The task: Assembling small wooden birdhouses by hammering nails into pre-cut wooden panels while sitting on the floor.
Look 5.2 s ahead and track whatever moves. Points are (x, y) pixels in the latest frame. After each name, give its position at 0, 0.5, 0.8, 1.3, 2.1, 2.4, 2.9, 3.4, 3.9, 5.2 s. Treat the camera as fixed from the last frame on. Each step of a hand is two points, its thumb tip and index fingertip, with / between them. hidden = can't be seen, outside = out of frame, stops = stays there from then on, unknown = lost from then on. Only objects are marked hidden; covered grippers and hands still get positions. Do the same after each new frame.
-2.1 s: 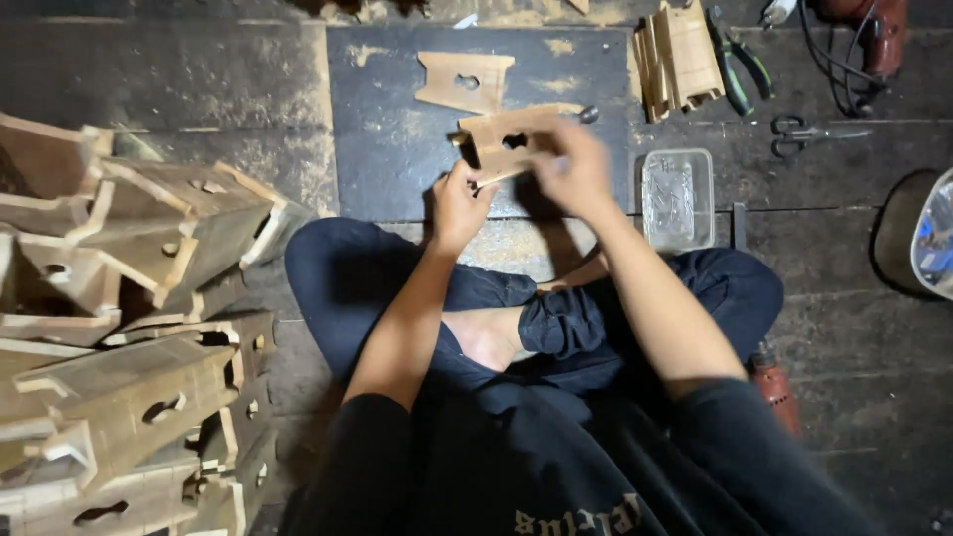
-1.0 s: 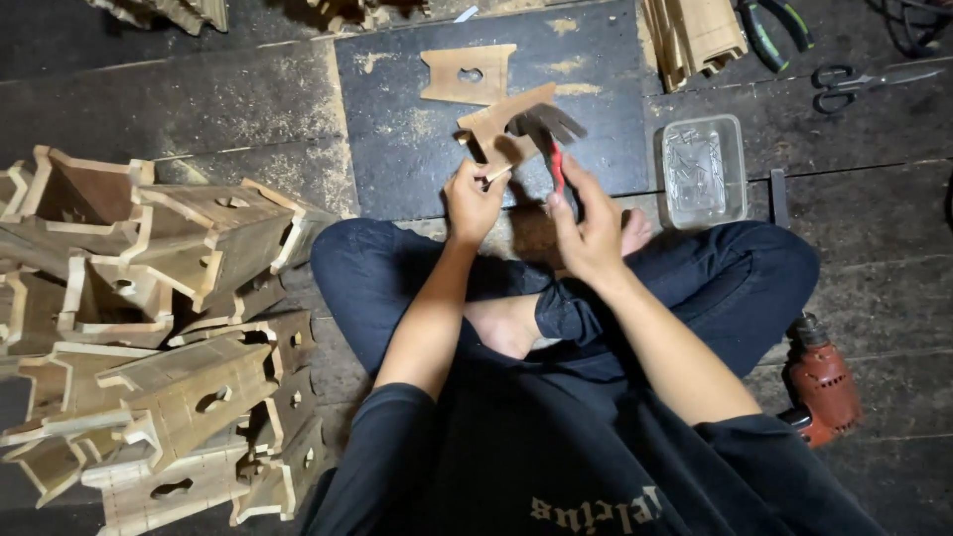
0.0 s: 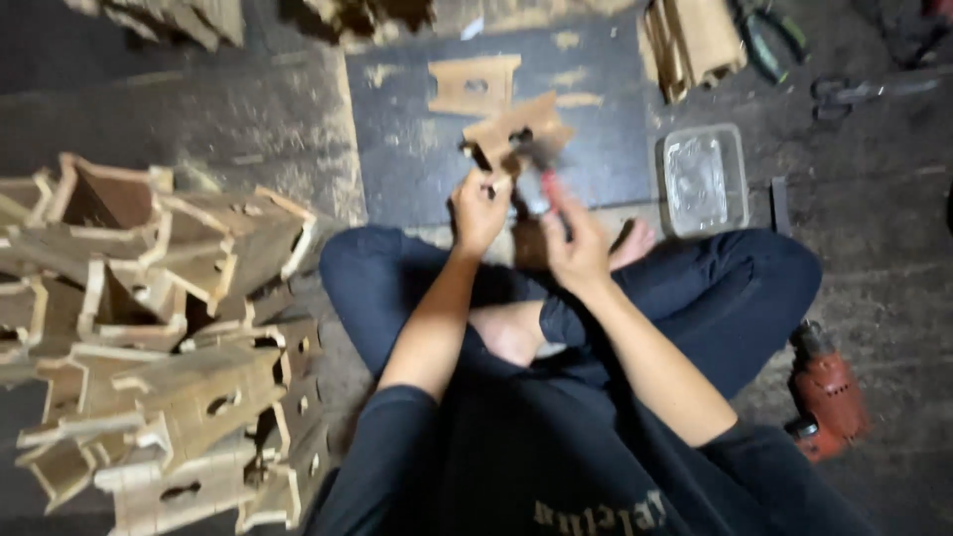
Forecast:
red and black claw hammer: (548, 182) (558, 173) (548, 176) (583, 153) (613, 133) stops
partly assembled wooden birdhouse: (515, 136) (511, 121) (516, 119) (508, 133) (509, 142) (518, 147) (544, 149) (555, 136) (561, 137) (543, 124)
left hand: (508, 176)/(493, 178) (505, 168)/(492, 175) (502, 172)/(491, 179) (498, 174)/(482, 166) (505, 186)/(486, 176) (513, 196)/(480, 170) (530, 193)/(541, 125) (552, 179)/(550, 108) (560, 177)/(547, 111) (534, 174)/(538, 106)
right hand: (550, 208)/(558, 177) (546, 207)/(551, 177) (548, 209)/(554, 180) (575, 174)/(589, 147) (685, 162)/(694, 155) (689, 160)/(699, 153) (708, 113)/(697, 102) (668, 95)/(662, 85) (659, 81)/(651, 75) (557, 148)/(557, 146)

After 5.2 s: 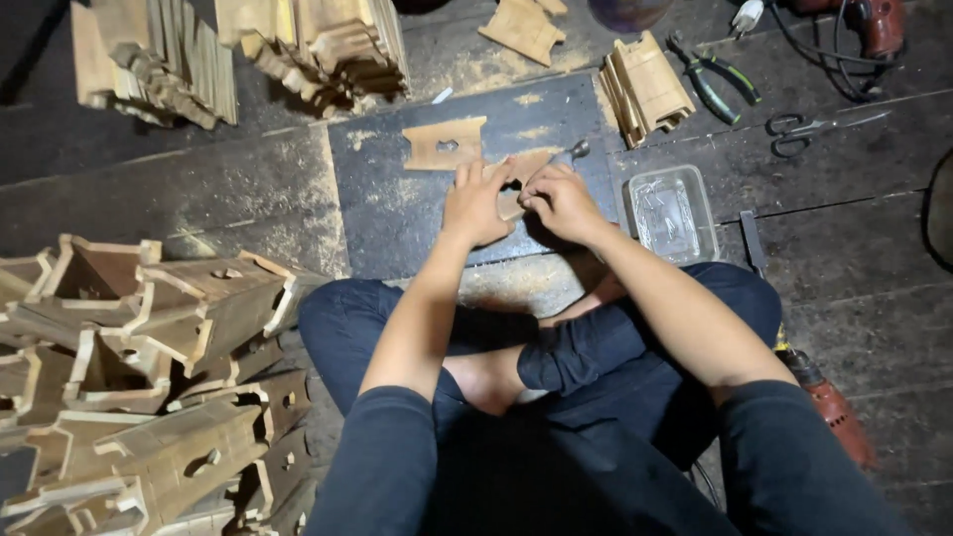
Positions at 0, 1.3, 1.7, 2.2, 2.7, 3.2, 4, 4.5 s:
red and black claw hammer: (570, 156) (570, 156) (570, 156) (570, 156) (570, 156) (572, 179) (601, 166) (553, 214)
left hand: (511, 227)/(511, 166) (505, 230)/(515, 167) (507, 227)/(515, 167) (508, 230)/(517, 167) (514, 232)/(513, 174) (526, 207)/(521, 195) (522, 212)/(518, 208) (523, 211)/(519, 208)
right hand: (528, 202)/(528, 201) (549, 198)/(529, 193) (535, 208)/(522, 188) (534, 214)/(523, 203) (528, 211)/(514, 196) (575, 197)/(579, 169) (594, 187)/(602, 163) (544, 253)/(553, 208)

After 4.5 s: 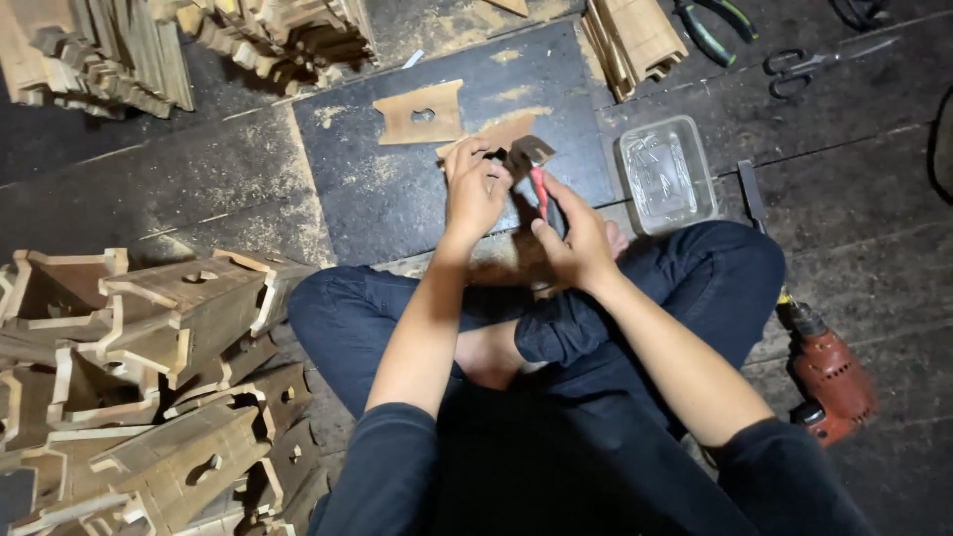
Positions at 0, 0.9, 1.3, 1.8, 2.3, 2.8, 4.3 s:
red and black claw hammer: (541, 186) (549, 181) (535, 186) (532, 193) (549, 194) (536, 195) (561, 162)
partly assembled wooden birdhouse: (496, 150) (500, 144) (503, 142) (500, 151) (498, 150) (498, 149) (463, 244)
left hand: (509, 183)/(504, 180) (510, 189)/(501, 166) (510, 186)/(502, 164) (504, 187)/(496, 163) (505, 192)/(496, 169) (498, 187)/(494, 162) (429, 210)/(418, 190)
right hand: (534, 229)/(540, 179) (547, 219)/(556, 186) (536, 219)/(542, 191) (538, 213)/(544, 188) (545, 220)/(551, 191) (531, 228)/(534, 205) (506, 264)/(502, 250)

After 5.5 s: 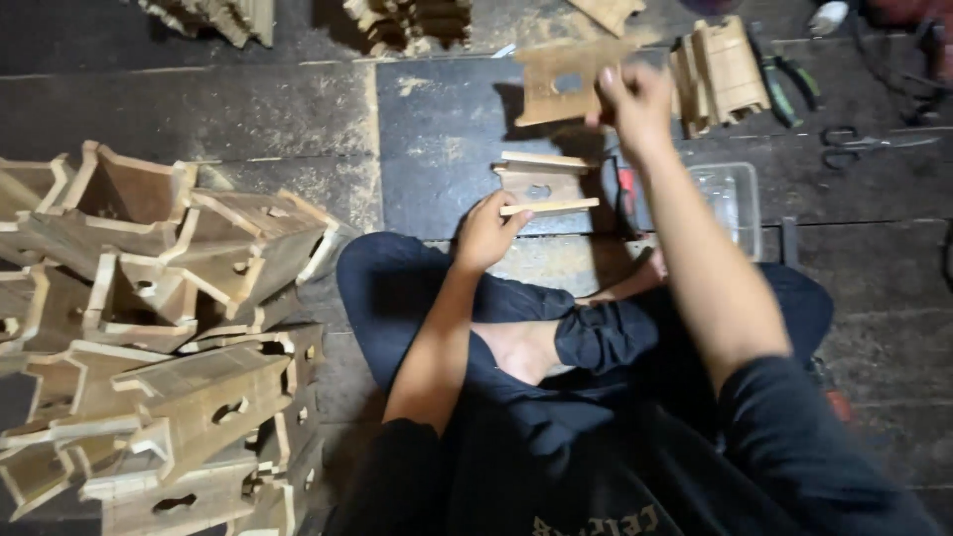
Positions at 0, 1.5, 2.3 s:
partly assembled wooden birdhouse: (543, 186) (581, 194) (577, 195)
flat wooden panel with keyhole cutout: (569, 82) (555, 165) (547, 167)
left hand: (528, 218)/(513, 207) (573, 208)/(576, 192) (568, 207)/(567, 185)
right hand: (602, 81)/(600, 86) (699, 207)/(700, 204) (719, 171)/(722, 166)

